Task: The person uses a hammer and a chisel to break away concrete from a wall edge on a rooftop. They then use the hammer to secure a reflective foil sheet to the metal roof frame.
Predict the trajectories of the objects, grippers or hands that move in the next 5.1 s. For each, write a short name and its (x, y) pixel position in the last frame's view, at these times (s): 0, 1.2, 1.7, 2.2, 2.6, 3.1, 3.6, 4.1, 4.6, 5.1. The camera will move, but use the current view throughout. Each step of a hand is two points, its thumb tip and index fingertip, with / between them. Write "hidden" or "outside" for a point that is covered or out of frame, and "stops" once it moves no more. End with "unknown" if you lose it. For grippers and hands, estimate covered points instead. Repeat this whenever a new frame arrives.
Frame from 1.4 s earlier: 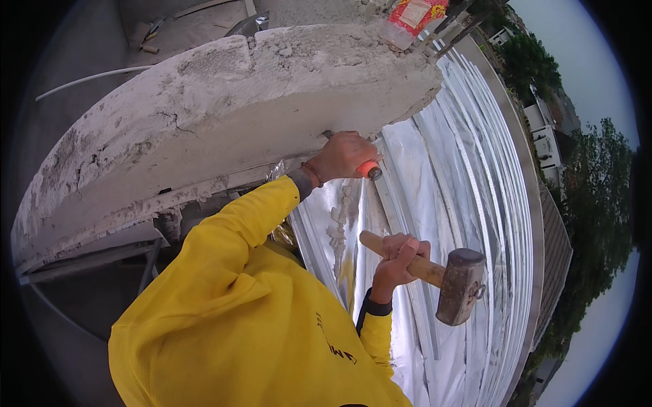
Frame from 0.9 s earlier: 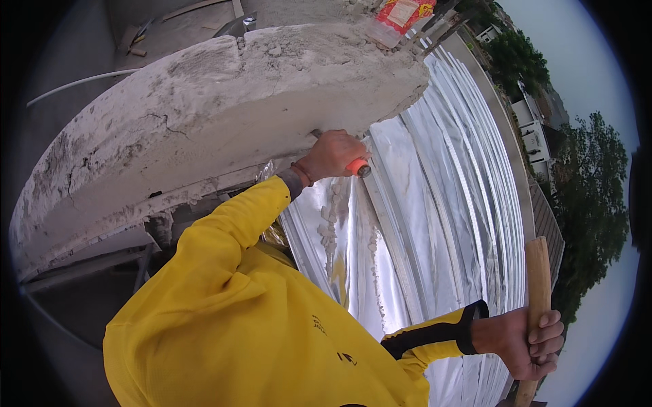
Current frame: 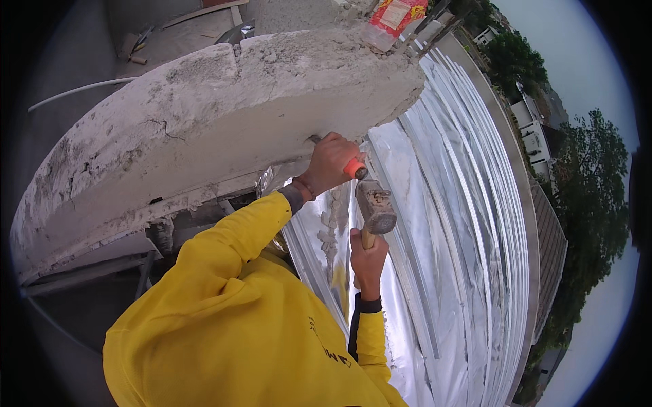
wooden-handled sledge hammer: (374, 216) (375, 208) (370, 259) (349, 271) (354, 265) (439, 273) (469, 298) (529, 348) (522, 306) (419, 217)
chisel with orange grip: (349, 164) (349, 160) (342, 161) (349, 160) (350, 172) (347, 165) (351, 155) (350, 157) (345, 150) (348, 150)
left hand: (363, 159)/(352, 159) (362, 156)/(351, 154) (357, 159)/(348, 158) (359, 160)/(351, 159) (355, 171)/(350, 167) (363, 161)/(350, 160) (364, 151)/(353, 150) (358, 151)/(350, 148) (360, 147)/(350, 145) (357, 152)/(351, 148)
right hand: (357, 223)/(360, 230) (363, 224)/(365, 238) (336, 250)/(340, 261) (317, 265)/(318, 265) (322, 264)/(322, 263) (415, 279)/(403, 259) (439, 296)/(427, 264) (545, 317)/(520, 308) (498, 271)/(477, 274) (386, 226)/(386, 238)

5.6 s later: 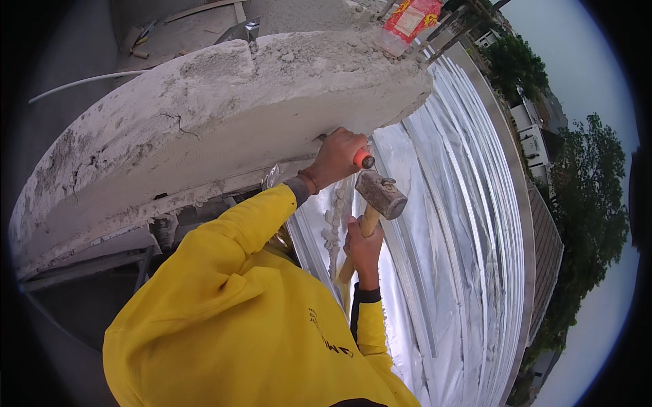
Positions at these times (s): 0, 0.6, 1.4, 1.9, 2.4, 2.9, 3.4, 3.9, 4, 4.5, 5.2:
wooden-handled sledge hammer: (376, 206) (380, 199) (375, 224) (373, 281) (375, 277) (377, 284) (382, 288) (416, 303) (416, 307) (389, 316) (371, 306)
chisel with orange grip: (358, 157) (357, 159) (339, 192) (318, 193) (329, 189) (336, 184) (332, 191) (332, 210) (324, 214) (304, 215) (320, 200)
left hand: (366, 165)/(363, 158) (363, 159)/(359, 154) (346, 193)/(347, 188) (334, 196)/(325, 194) (339, 199)/(336, 192) (347, 190)/(344, 184) (345, 197)/(340, 192) (329, 211)/(342, 212) (322, 213)/(332, 214) (306, 215)/(314, 216) (317, 204)/(328, 205)
right hand: (366, 218)/(368, 228) (374, 221)/(375, 234) (349, 231)/(348, 246) (348, 270)/(349, 279) (349, 272)/(347, 278) (352, 277)/(350, 282) (358, 280)/(354, 283) (399, 295)/(388, 289) (400, 305)/(388, 296) (372, 313)/(361, 306) (354, 304)/(349, 297)

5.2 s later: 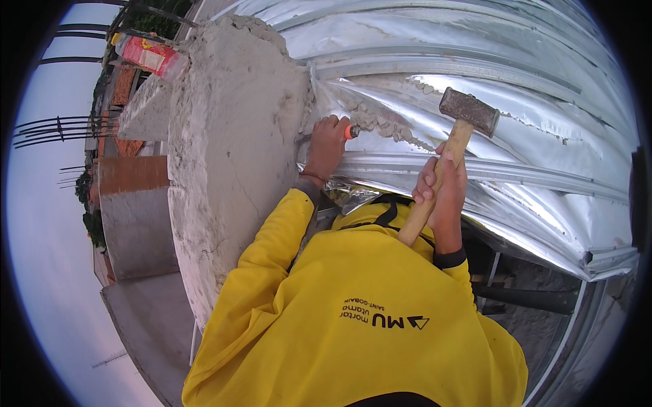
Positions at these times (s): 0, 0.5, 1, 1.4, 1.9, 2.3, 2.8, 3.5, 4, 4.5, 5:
wooden-handled sledge hammer: (461, 132) (457, 131) (578, 148) (392, 142) (544, 141) (442, 127) (413, 139) (499, 139) (574, 153) (404, 126) (515, 134)
right hand: (449, 151)/(440, 151) (429, 136)/(430, 140) (572, 124)/(568, 138) (386, 153)/(387, 158) (539, 125)/(538, 135) (441, 133)/(441, 140) (439, 135)/(439, 146) (490, 132)/(490, 143) (576, 132)/(577, 147) (413, 131)/(416, 139) (517, 120)/(514, 134)

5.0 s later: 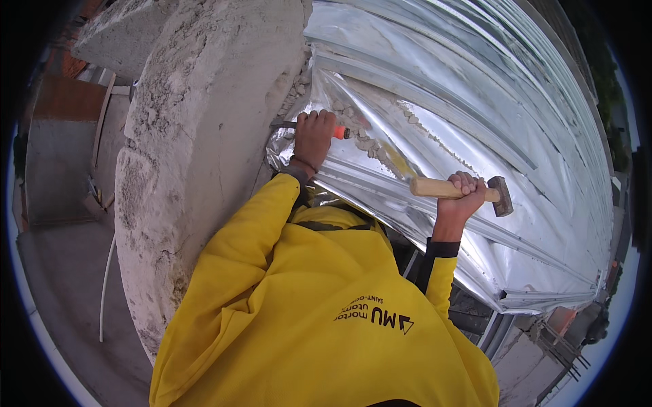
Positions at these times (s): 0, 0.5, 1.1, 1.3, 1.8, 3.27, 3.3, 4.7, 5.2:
wooden-handled sledge hammer: (482, 193) (493, 223) (430, 176) (493, 213) (369, 165) (378, 175) (378, 175) (372, 169) (379, 165)
chisel with orange grip: (333, 131) (331, 131) (332, 129) (332, 131) (333, 128) (329, 208) (330, 210) (169, 337) (146, 351)
left hand: (326, 127)/(330, 122) (325, 130)/(329, 123) (325, 126)/(328, 121) (325, 127)/(328, 123) (326, 126)/(329, 119) (331, 200)/(322, 195) (331, 203)/(321, 198) (169, 321)/(148, 319) (155, 339)/(136, 335)
right hand: (487, 183)/(482, 194) (501, 208)/(499, 220) (433, 178)/(433, 189) (499, 197)/(496, 211) (370, 170)/(374, 179) (395, 198)/(402, 192) (395, 197)/(402, 191) (391, 192)/(398, 183) (392, 187)/(402, 181)

